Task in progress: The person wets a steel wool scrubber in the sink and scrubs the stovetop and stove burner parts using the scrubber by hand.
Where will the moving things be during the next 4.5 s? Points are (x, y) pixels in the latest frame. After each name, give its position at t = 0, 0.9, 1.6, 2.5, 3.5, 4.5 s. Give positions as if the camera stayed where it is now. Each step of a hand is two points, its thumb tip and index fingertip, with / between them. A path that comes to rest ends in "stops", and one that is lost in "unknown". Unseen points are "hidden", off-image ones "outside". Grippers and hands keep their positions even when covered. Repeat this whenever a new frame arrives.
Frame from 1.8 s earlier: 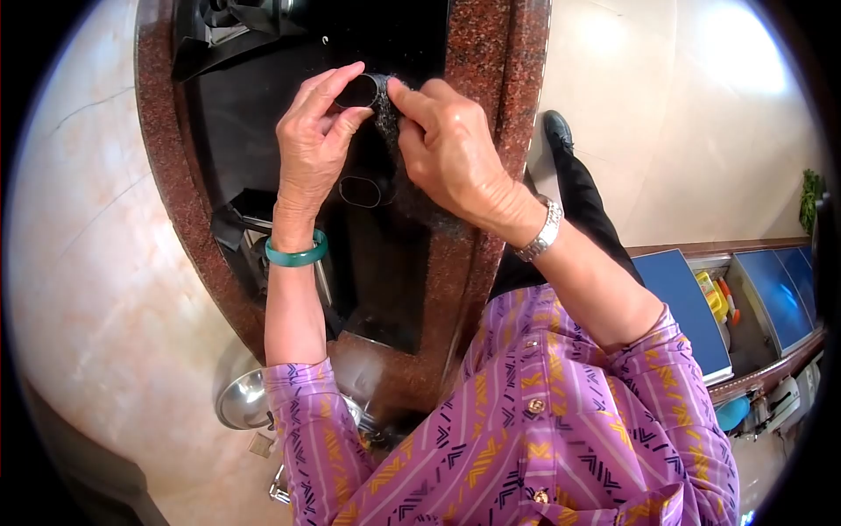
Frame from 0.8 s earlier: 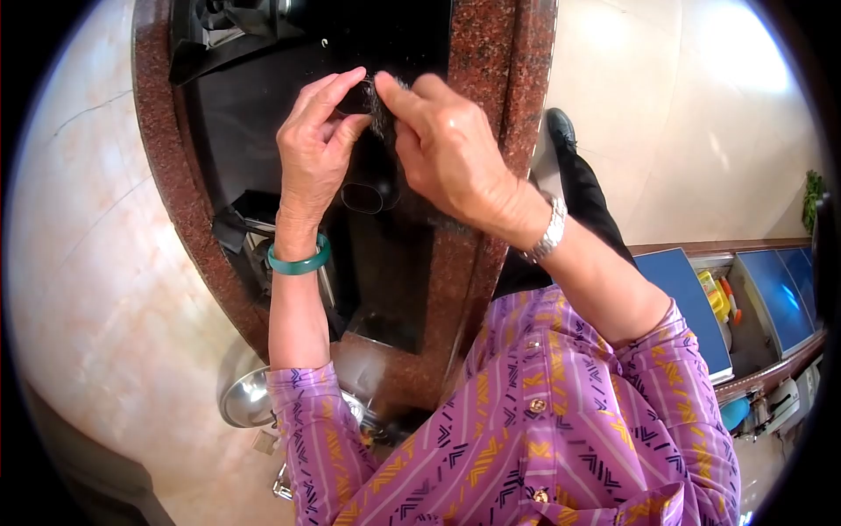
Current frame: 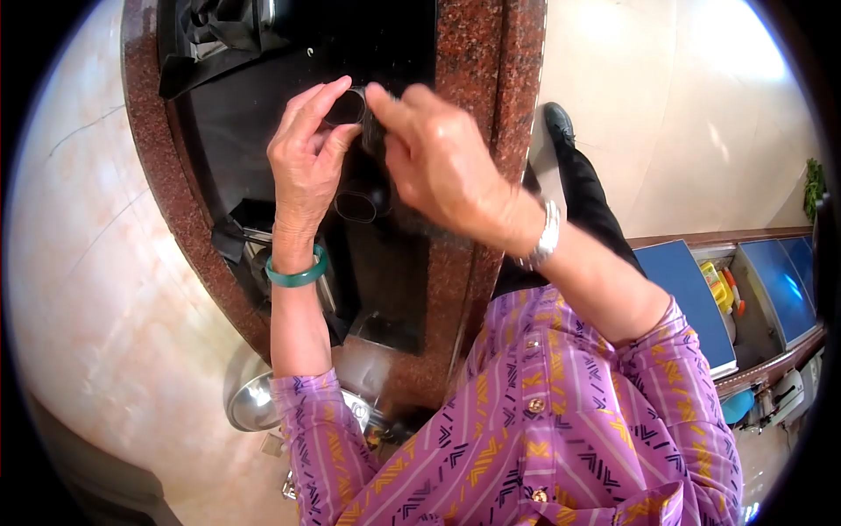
steel wool scrubber: (376, 137) (432, 177) (441, 169) (417, 133) (420, 145) (435, 149)
left hand: (352, 122)/(346, 80) (374, 127)/(349, 77) (357, 123)/(336, 79) (359, 128)/(323, 90) stops
right hand: (397, 147)/(382, 105) (451, 171)/(432, 123) (460, 174)/(442, 124) (393, 101)/(391, 91) (390, 100)/(384, 89) (380, 100)/(377, 85)

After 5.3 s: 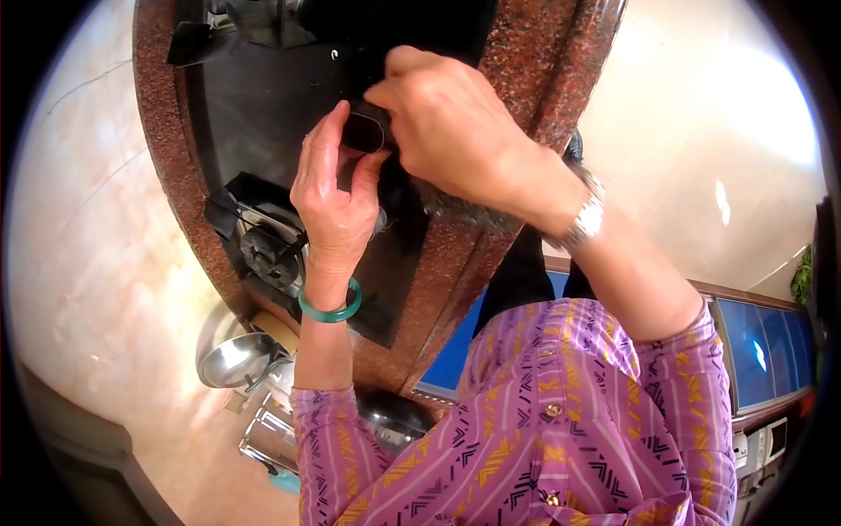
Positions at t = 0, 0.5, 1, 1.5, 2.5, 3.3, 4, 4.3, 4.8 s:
steel wool scrubber: (444, 200) (462, 235) (477, 226) (488, 229) (468, 269) (468, 224) (461, 143) (462, 147) (442, 166)
left hand: (377, 150)/(347, 107) (391, 153)/(350, 105) (384, 145)/(344, 103) (379, 155)/(327, 113) (447, 251)/(409, 245) (410, 210)/(386, 217) (399, 166)/(384, 177) (392, 172)/(375, 179) (388, 185)/(372, 204)
right hand: (408, 136)/(410, 126) (463, 197)/(446, 172) (475, 182)/(460, 157) (446, 177)/(436, 159) (431, 239)/(422, 238) (358, 156)/(314, 176) (381, 140)/(342, 176) stops

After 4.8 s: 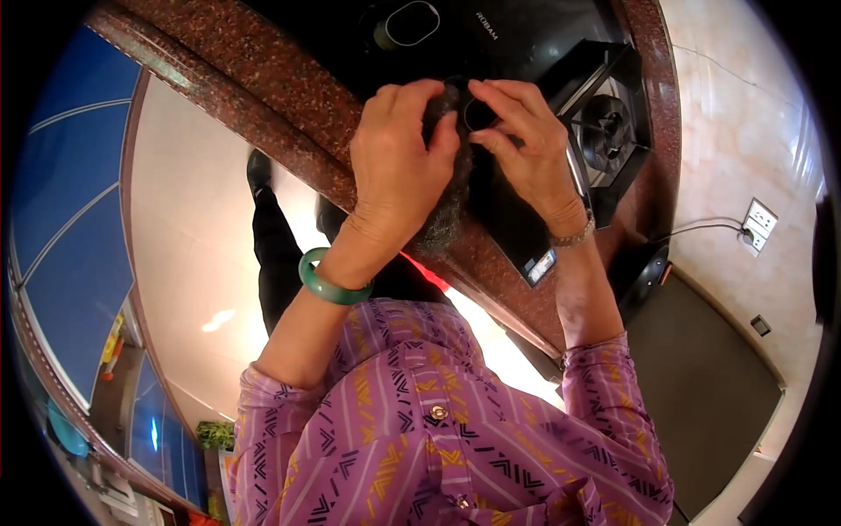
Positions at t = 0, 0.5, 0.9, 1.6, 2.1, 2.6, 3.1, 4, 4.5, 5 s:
steel wool scrubber: (451, 191) (462, 212) (468, 222) (467, 194) (475, 207) (454, 180) (445, 202) (455, 223) (455, 205) (459, 197)
left hand: (443, 117)/(438, 88) (452, 134)/(449, 116) (463, 146)/(464, 132) (453, 135)/(454, 108) (463, 147)/(467, 132) (446, 116)/(443, 94) (446, 104)/(444, 92) (451, 135)/(453, 126) (450, 117)/(451, 108) (448, 109)/(450, 100)
right hand: (472, 137)/(473, 85) (478, 132)/(476, 87) (481, 130)/(478, 88) (484, 130)/(479, 86) (485, 130)/(479, 86) (493, 120)/(486, 84) (472, 66)/(485, 84) (476, 68)/(490, 86) stops

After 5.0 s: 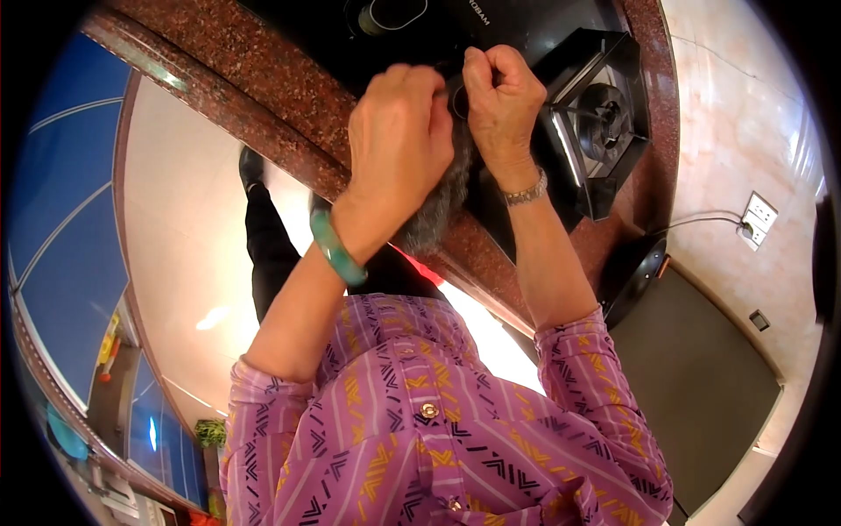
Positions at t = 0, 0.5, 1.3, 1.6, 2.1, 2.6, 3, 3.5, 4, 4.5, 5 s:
steel wool scrubber: (449, 187) (451, 190) (448, 195) (448, 187) (447, 178) (454, 189) (458, 199) (452, 171) (453, 175) (447, 165) (448, 174)
left hand: (436, 95)/(439, 85) (438, 101)/(441, 91) (438, 103)/(438, 88) (436, 106)/(435, 93) (440, 85)/(443, 76) (442, 114)/(443, 106) (448, 120)/(449, 110) (441, 89)/(438, 81) (439, 102)/(440, 90) (448, 79)/(450, 68) (445, 87)/(445, 78)

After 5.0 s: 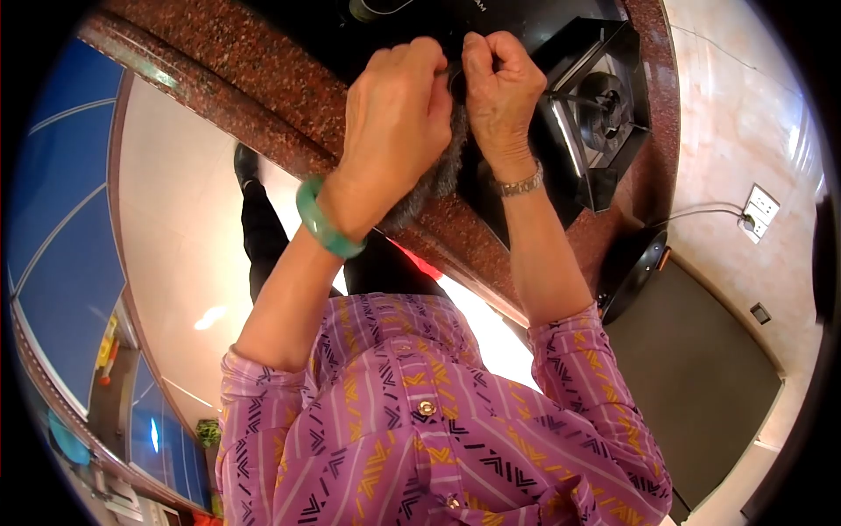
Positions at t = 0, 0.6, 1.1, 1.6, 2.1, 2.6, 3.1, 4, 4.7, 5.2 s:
steel wool scrubber: (444, 163) (446, 176) (451, 215) (454, 182) (445, 149) (442, 153) (442, 179) (294, 144) (299, 125) (304, 107)
left hand: (440, 73)/(440, 63) (436, 89)/(436, 77) (440, 156)/(442, 142) (440, 111)/(440, 105) (432, 69)/(429, 56) (427, 79)/(419, 65) (427, 132)/(410, 121) outside outside outside
right hand: (468, 40)/(481, 61) (468, 40)/(481, 61) (468, 39)/(479, 64) (470, 40)/(481, 64) (466, 39)/(480, 61) (483, 75)/(479, 69) (424, 189)/(457, 109) (358, 46)/(382, 27) (432, 32)/(461, 25) (404, 42)/(446, 34)

